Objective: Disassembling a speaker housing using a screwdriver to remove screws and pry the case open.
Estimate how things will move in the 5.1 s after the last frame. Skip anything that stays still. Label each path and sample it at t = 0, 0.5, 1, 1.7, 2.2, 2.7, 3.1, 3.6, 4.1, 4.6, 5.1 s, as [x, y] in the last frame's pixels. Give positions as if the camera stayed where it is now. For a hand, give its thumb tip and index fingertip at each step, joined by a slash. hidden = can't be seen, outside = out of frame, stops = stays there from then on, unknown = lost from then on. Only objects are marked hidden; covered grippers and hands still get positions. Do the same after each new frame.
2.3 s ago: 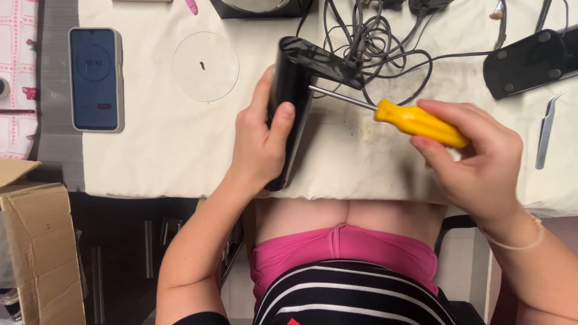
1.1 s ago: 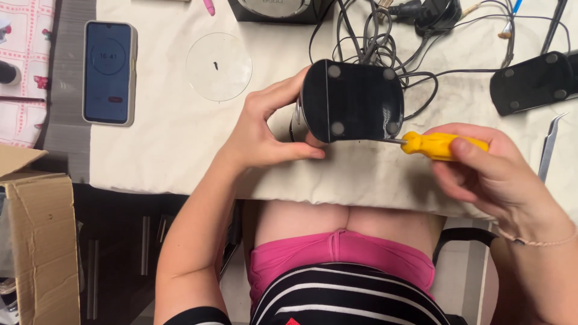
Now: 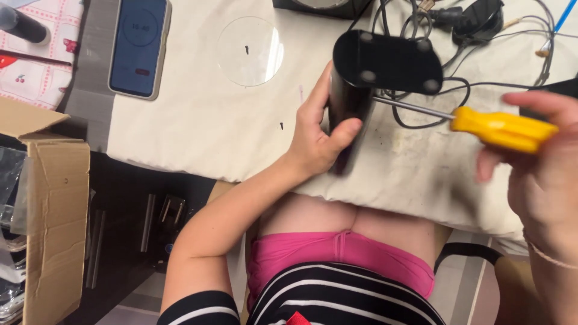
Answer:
yellow-handled screwdriver: [468, 121] [450, 100] [440, 99] [443, 106] [433, 126] [455, 121] [472, 134] [442, 201] [419, 162] [374, 148] [333, 143]
slim black speaker with base: [354, 104] [355, 120] [336, 113] [336, 113] [336, 113] [336, 113] [336, 113] [344, 111] [346, 117] [343, 130] [332, 120]
small black screw: hidden hidden [364, 68] [367, 69] [361, 88] hidden hidden hidden hidden hidden hidden
left hand: [355, 119]/[337, 56] [364, 86]/[337, 115] [279, 123]/[274, 128] [233, 54]/[239, 48] [348, 110]/[337, 67] [254, 52]/[254, 50] [311, 137]/[276, 96] [332, 181]/[307, 133] [313, 184]/[305, 132] [312, 194]/[312, 152] [298, 193]/[303, 147]
right hand: [573, 130]/[511, 100] [475, 121]/[493, 99] [467, 119]/[477, 100] [467, 130]/[486, 112] [453, 149]/[473, 131] [476, 149]/[492, 133] [497, 164]/[503, 150] [483, 231]/[493, 204] [398, 211]/[420, 203] [328, 201]/[360, 192] [304, 195]/[309, 178]

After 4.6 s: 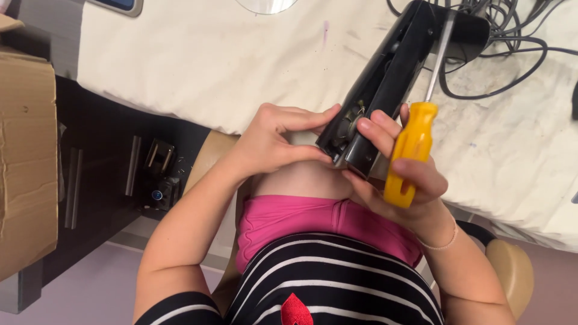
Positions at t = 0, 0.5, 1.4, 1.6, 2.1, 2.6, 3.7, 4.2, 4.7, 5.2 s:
yellow-handled screwdriver: [422, 115] [369, 103] [469, 115] [473, 96] [457, 94] [457, 84] [469, 55] [476, 5] [455, 32] [446, 33]
slim black speaker with base: [384, 88] [370, 73] [355, 61] [357, 67] [345, 69] [346, 75] [340, 78] stops
left hand: [330, 160]/[338, 110] [314, 158]/[326, 104] [349, 109]/[324, 44] [371, 107]/[335, 41] [358, 92]/[344, 30] [366, 85]/[352, 7] [362, 86]/[347, 31] [371, 73]/outside [367, 76]/outside [365, 77]/outside
right hand: [350, 172]/[396, 167] [321, 161]/[334, 143] [498, 154]/[492, 112] [513, 133]/[496, 91] [472, 117]/[483, 89] [507, 108]/[475, 72] [470, 72]/[501, 22] outside [490, 64]/[504, 1] [477, 47]/outside

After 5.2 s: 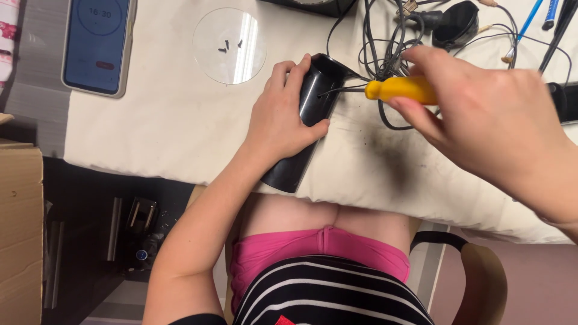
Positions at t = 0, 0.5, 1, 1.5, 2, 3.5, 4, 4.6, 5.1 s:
yellow-handled screwdriver: [377, 90] [372, 83] [374, 90] [375, 86] [391, 98] [361, 75] [369, 76] [373, 72] [373, 80]
left hand: [326, 124]/[307, 59] [325, 123]/[306, 58] [326, 122]/[307, 56] [326, 122]/[307, 55] [330, 127]/[307, 66] [324, 121]/[298, 58] [324, 120]/[296, 47] [322, 121]/[312, 105] [325, 118]/[339, 78]
right hand: [401, 98]/[417, 55] [396, 95]/[418, 58] [383, 74]/[392, 40] [400, 94]/[411, 64] [409, 111]/[457, 121] [412, 80]/[416, 62] [437, 84]/[428, 66] [431, 62]/[441, 61] [422, 101]/[404, 53]

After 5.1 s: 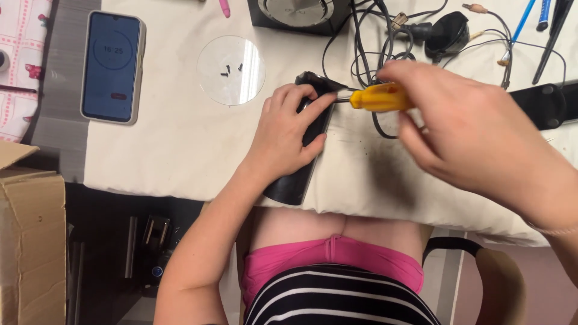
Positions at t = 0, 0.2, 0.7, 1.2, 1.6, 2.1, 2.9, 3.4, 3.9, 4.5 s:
yellow-handled screwdriver: [361, 99] [357, 102] [354, 99] [358, 105] [370, 119] [372, 118] [373, 116] [374, 112] stops
left hand: [322, 135]/[332, 97] [322, 134]/[335, 99] [331, 146]/[297, 92] [326, 139]/[298, 94] [327, 141]/[300, 93] [325, 139]/[300, 95] [324, 138]/[299, 105] [332, 135]/[284, 90] [318, 137]/[288, 82] [317, 134]/[286, 82]
right hand: [409, 116]/[388, 73] [358, 96]/[416, 103] [358, 107]/[375, 87] [363, 109]/[378, 81] [414, 117]/[398, 128] [378, 141]/[384, 116] [421, 130]/[390, 107] [402, 107]/[397, 82] [400, 132]/[401, 122] [414, 93]/[396, 98]

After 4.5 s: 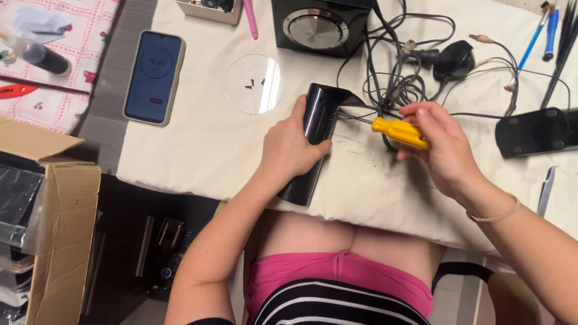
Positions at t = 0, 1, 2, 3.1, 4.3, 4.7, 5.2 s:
yellow-handled screwdriver: [382, 125] [425, 166] [445, 191] [404, 114] [397, 133] [394, 134] [389, 143]
slim black speaker with base: [312, 143] [316, 141] [326, 149] [327, 155] [316, 164] [316, 164] [311, 163]
left hand: [327, 143]/[302, 96] [314, 145]/[339, 96] [328, 140]/[326, 103] [305, 96]/[352, 119] [317, 104]/[341, 137] [318, 110]/[352, 121] [315, 110]/[349, 124]
right hand: [418, 110]/[403, 114] [443, 172]/[431, 166] [469, 203]/[468, 196] [461, 100]/[453, 106] [414, 137]/[409, 128] [427, 109]/[398, 142] [393, 158]/[402, 138]

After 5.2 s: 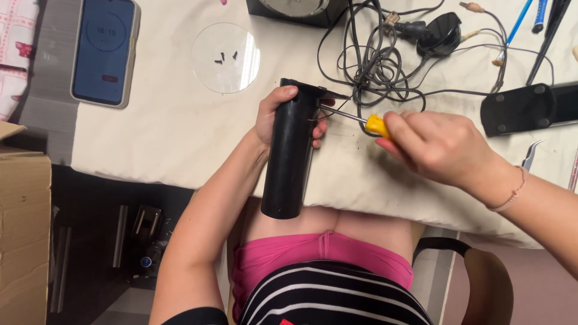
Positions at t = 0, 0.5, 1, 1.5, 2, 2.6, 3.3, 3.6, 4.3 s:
yellow-handled screwdriver: [376, 125] [380, 114] [380, 112] [382, 106] [375, 109] [378, 114] [374, 114] [378, 110] [384, 118]
left hand: [295, 89]/[333, 104] [294, 90]/[322, 104] [297, 89]/[325, 108] [294, 88]/[322, 101] [281, 82]/[318, 105] [291, 90]/[321, 109] [292, 88]/[322, 113] [285, 92]/[322, 111] [297, 94]/[326, 116]
right hand: [380, 141]/[390, 120] [458, 83]/[423, 85] [428, 115]/[421, 139] [431, 117]/[424, 104] [417, 129]/[410, 103] [401, 100]/[416, 150] [401, 115]/[401, 115] [432, 64]/[412, 70] [376, 127]/[403, 114]

